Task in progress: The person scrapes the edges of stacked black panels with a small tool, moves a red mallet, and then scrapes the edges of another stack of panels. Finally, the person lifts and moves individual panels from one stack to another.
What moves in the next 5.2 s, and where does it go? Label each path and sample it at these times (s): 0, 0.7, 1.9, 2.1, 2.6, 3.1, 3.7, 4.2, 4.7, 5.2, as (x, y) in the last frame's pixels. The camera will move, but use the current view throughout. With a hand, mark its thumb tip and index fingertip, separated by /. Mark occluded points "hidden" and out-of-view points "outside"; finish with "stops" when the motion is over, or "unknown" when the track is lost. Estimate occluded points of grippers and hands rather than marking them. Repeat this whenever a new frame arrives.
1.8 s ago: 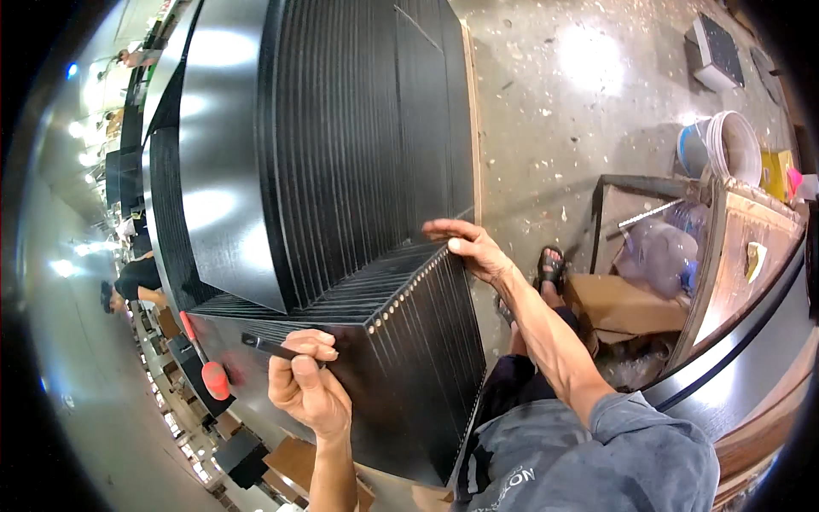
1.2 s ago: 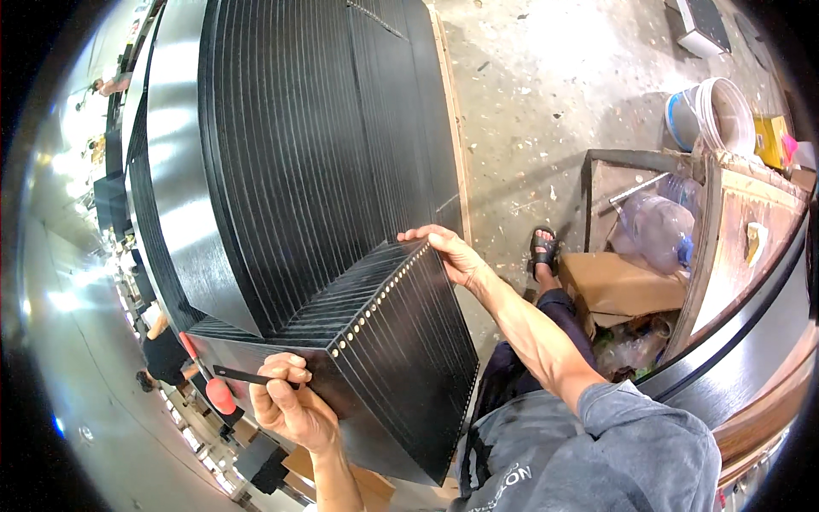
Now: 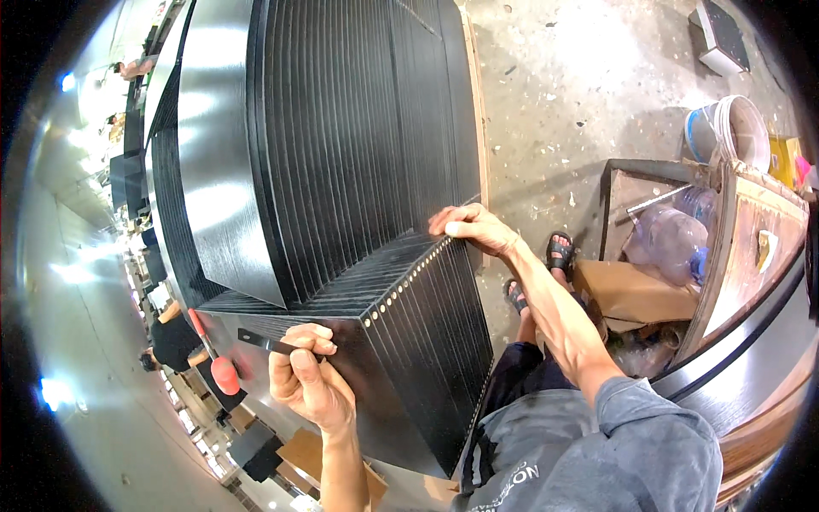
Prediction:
small flat dark metal scraper blade: (271, 344) (308, 326) (472, 217) (461, 224) (455, 228) (460, 222) (409, 251) (368, 292) (362, 291) (384, 271)
left hand: (297, 353)/(312, 341) (324, 335)/(331, 334) (306, 347)/(308, 324) (304, 348)/(307, 326) (303, 348)/(303, 327) (313, 344)/(310, 326) (316, 341)/(311, 320) (323, 337)/(313, 320) (321, 341)/(311, 319) (310, 347)/(308, 327)
right hand: (451, 233)/(437, 228) (319, 327)/(302, 285) (473, 222)/(472, 211) (466, 229)/(463, 218) (465, 229)/(461, 217) (459, 229)/(457, 218) (412, 266)/(408, 248) (371, 289)/(364, 269) (371, 293)/(364, 278) (402, 261)/(394, 252)

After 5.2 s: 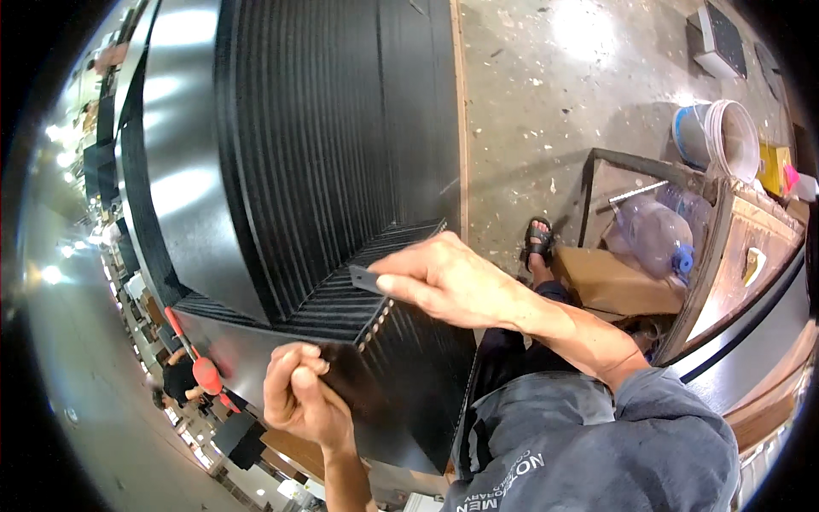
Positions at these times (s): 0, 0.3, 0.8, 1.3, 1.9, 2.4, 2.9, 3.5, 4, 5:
small flat dark metal scraper blade: (371, 282) (471, 198) (465, 191) (410, 239) (382, 376) (370, 439) (292, 403) hidden hidden (496, 349)
left hand: (301, 370)/(296, 349) (300, 375)/(286, 350) (300, 377)/(285, 351) (299, 377)/(284, 355) (299, 362)/(290, 346) (281, 433)/(267, 409) (364, 435)/(363, 429) (344, 398)/(347, 393) (286, 361)/(289, 358) (256, 346)/(261, 342)
right hand: (391, 271)/(381, 258) (469, 202)/(470, 205) (460, 199)/(459, 195) (424, 251)/(417, 231) (396, 321)/(387, 300) (355, 450)/(351, 434) (290, 434)/(269, 429) (387, 340)/(392, 330) (429, 301)/(418, 291) (432, 399)/(433, 384)

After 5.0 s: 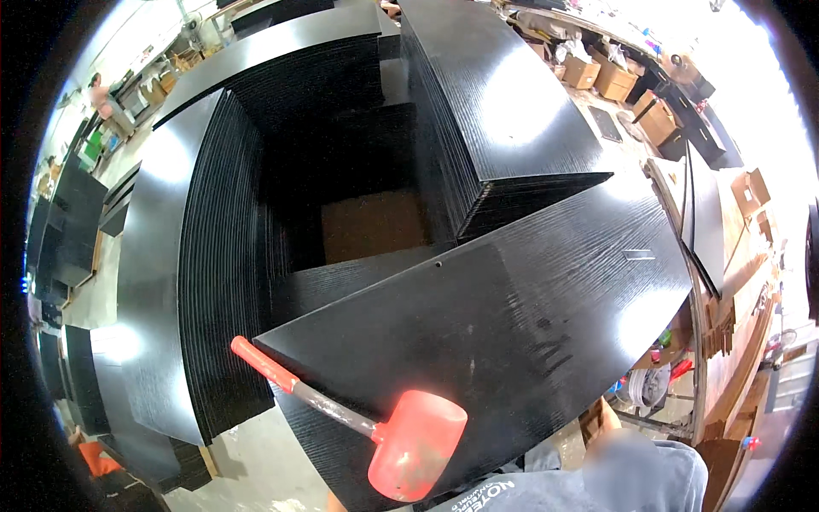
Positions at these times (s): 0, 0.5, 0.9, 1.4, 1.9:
left hand: (340, 487)/(343, 481) (342, 507)/(344, 501) outside outside outside
right hand: (606, 395)/(594, 389) (608, 415)/(596, 411) (609, 424)/(597, 420) (613, 417)/(600, 414) (607, 420)/(594, 418)

